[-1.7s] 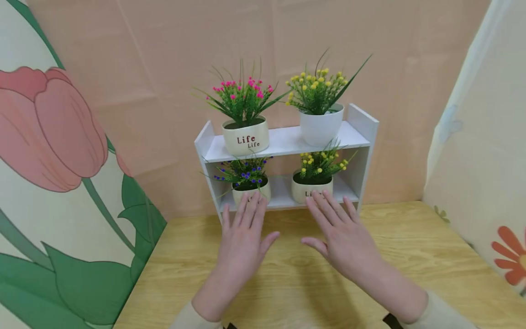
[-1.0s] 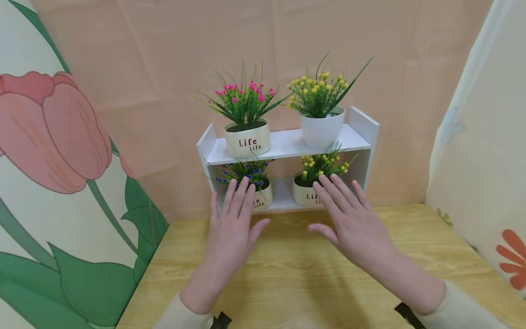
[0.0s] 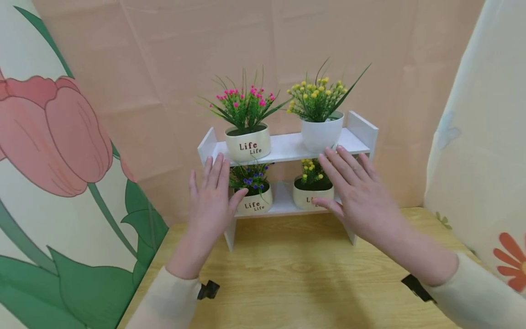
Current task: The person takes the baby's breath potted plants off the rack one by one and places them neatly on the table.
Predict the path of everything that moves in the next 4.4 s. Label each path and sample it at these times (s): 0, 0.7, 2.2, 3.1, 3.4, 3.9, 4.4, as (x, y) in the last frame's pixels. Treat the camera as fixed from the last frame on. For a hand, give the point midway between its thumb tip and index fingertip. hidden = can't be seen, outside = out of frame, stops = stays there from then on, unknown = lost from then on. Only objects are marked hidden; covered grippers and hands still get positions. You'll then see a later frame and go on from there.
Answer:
right hand: (328, 178) (337, 155) (336, 115) (333, 116) (334, 116) (334, 119) (337, 123)

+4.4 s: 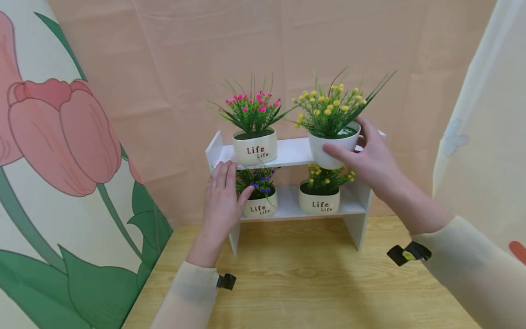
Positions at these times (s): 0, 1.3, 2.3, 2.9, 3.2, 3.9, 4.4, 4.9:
yellow baby's breath in plain white round pot: (333, 131) (346, 165) (377, 202) (395, 211) (404, 213) (416, 220) (413, 226) (410, 233)
right hand: (344, 128) (359, 168) (389, 205) (407, 212) (414, 212) (424, 219) (421, 226) (416, 233)

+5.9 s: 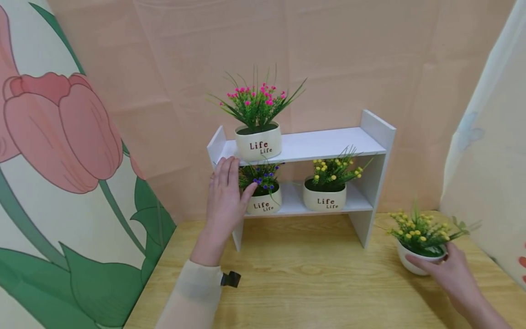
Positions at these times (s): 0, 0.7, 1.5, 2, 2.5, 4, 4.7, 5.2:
right hand: (430, 244) (430, 246) (439, 239) (458, 232) (458, 219) (387, 185) (369, 181) (356, 176)

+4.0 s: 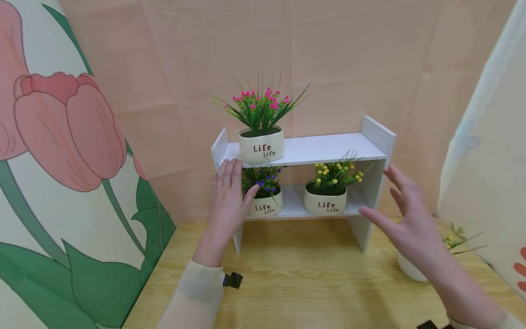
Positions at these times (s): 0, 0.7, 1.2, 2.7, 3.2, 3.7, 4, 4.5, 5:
right hand: (387, 188) (370, 185) (358, 180) (314, 142) (301, 138) (294, 138) (292, 138) (289, 136) (285, 136)

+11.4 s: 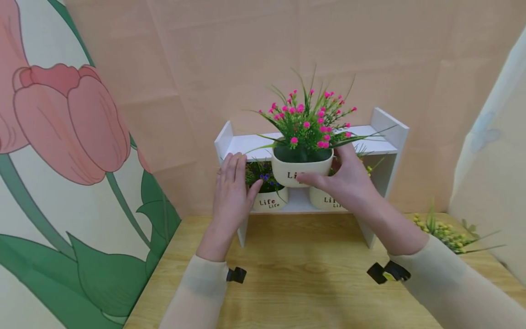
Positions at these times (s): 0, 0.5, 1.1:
pink baby's breath in cream Life pot: (303, 143) (317, 154) (334, 165)
right hand: (316, 152) (329, 162) (345, 175)

